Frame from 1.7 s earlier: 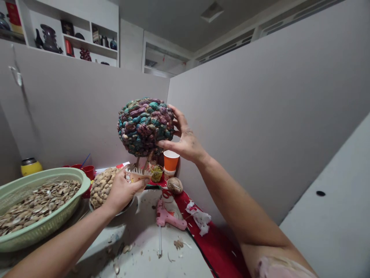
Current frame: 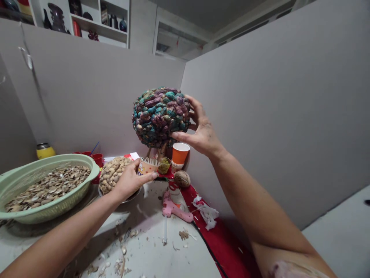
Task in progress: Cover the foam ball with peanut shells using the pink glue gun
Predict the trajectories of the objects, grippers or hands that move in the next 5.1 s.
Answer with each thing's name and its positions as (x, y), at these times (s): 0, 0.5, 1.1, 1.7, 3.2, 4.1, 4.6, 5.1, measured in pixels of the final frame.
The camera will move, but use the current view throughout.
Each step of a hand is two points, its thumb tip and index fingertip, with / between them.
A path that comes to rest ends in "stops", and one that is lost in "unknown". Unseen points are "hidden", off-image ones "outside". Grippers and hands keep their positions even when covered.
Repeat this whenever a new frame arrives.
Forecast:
multicolored shell topiary in a small pot: (160, 124) (157, 124) (143, 133) (139, 136) (137, 141) (136, 147) (139, 147) (139, 147)
left hand: (157, 173)/(152, 163) (156, 195)/(152, 175) (161, 223)/(167, 218) (161, 233)/(168, 233) (162, 237)/(167, 239) (160, 234)/(166, 236) (158, 236)/(170, 235) (96, 198)/(99, 191)
right hand: (170, 137)/(182, 96) (160, 137)/(171, 106) (148, 144)/(149, 124) (144, 148)/(144, 129) (142, 153)/(140, 137) (143, 155)/(139, 142) (163, 179)/(160, 172) (173, 202)/(171, 196)

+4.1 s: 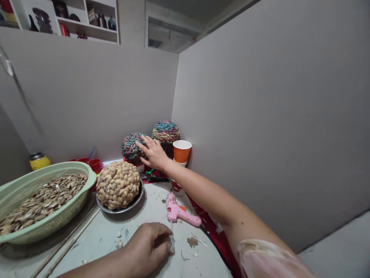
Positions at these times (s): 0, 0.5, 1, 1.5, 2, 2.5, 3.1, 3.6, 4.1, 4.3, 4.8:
left hand: (166, 245)/(173, 247) (163, 252)/(177, 249) (87, 215)/(92, 205) (98, 216)/(100, 202) (106, 234)/(113, 214) (140, 267)/(147, 256) (142, 276)/(149, 261) (141, 276)/(150, 262) (141, 276)/(150, 268) (141, 274)/(150, 270) (138, 264)/(146, 254)
right hand: (142, 158)/(136, 143) (164, 183)/(161, 175) (177, 207)/(175, 200) (213, 189)/(215, 198) (201, 192)/(203, 189) (198, 181)/(199, 178) (252, 237)/(253, 244) (233, 235)/(235, 226) (224, 212)/(225, 206) (239, 204)/(229, 200) (334, 188)/(290, 192)

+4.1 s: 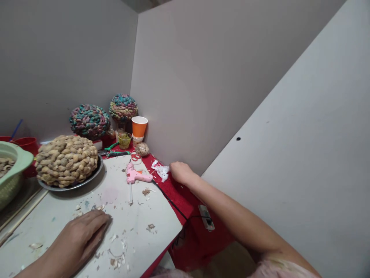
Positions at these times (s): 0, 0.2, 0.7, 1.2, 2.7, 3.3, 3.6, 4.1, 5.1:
left hand: (105, 229)/(112, 221) (105, 228)/(113, 222) (101, 222)/(109, 211) (92, 206)/(101, 178) (107, 186)/(112, 195) (102, 198)/(95, 218) (99, 209)/(89, 231) (65, 214)/(64, 212) (77, 227)/(88, 229)
right hand: (167, 168)/(168, 164) (176, 160)/(170, 159) (213, 130)/(198, 139) unknown

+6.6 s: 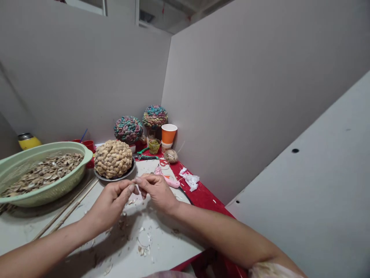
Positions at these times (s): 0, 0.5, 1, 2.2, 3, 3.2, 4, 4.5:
ball covered in plain peanut shells: (113, 159) (113, 159) (113, 159) (114, 160) (115, 160) (114, 158) (107, 141) (108, 141)
long thin wire: (178, 151) (173, 150) (169, 150) hidden (179, 138) (170, 130) (161, 121) (164, 122)
left hand: (137, 187)/(138, 201) (138, 182)/(140, 194) (142, 185)/(143, 198) (119, 162)/(97, 141) (121, 162)/(99, 142) (118, 161)/(94, 141) (93, 135)/(88, 133) (95, 137)/(101, 137)
right hand: (137, 177)/(135, 186) (151, 169)/(145, 176) (147, 171)/(142, 177) (161, 197)/(161, 211) (150, 158)/(147, 172) (142, 150)/(141, 162) (139, 125)/(131, 131) (137, 126)/(128, 133)

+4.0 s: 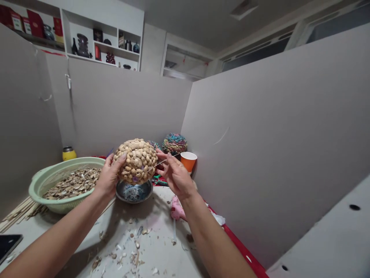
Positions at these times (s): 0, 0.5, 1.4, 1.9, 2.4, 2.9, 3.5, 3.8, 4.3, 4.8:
ball covered in plain peanut shells: (136, 161) (138, 163) (134, 170) (126, 162) (129, 167) (138, 180) (141, 187) (142, 188) (141, 193) (141, 194)
shallow metal bowl: (134, 191) (134, 191) (134, 191) (134, 191) (136, 196) (141, 215) stops
long thin wire: (188, 151) (191, 153) hidden hidden (161, 224) (174, 194) (190, 156) (190, 151) (187, 149) (185, 155)
left hand: (127, 155)/(121, 152) (128, 157)/(130, 156) (119, 167)/(125, 167) (112, 161)/(118, 159) (115, 165)/(120, 163) (125, 174)/(129, 173) (132, 177)/(131, 176) (133, 180)/(133, 179) (136, 198)/(126, 179) (130, 194)/(125, 179)
right hand: (167, 153)/(158, 156) (166, 154)/(155, 157) (169, 167)/(164, 167) (148, 200)/(148, 196) (143, 211)/(142, 209) (176, 190)/(172, 191) (166, 177)/(163, 184) (163, 177)/(159, 183) (157, 183)/(153, 188) (158, 182)/(153, 187)

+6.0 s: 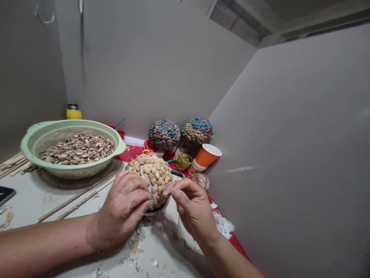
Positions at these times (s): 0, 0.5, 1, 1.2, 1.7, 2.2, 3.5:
long thin wire: (228, 171) (231, 162) (256, 173) (262, 210) (255, 208) (236, 236) (228, 243)
left hand: (147, 197)/(152, 203) (147, 196)/(148, 202) (152, 202)/(151, 210) (151, 202)/(153, 209) (141, 189)/(148, 182) (144, 194)/(150, 174) (144, 195)/(151, 174)
right hand: (172, 190)/(172, 194) (171, 191)/(169, 189) (168, 197)/(168, 194) (170, 197)/(170, 195) (175, 189)/(174, 187) (167, 195)/(161, 192) (165, 194)/(158, 194)

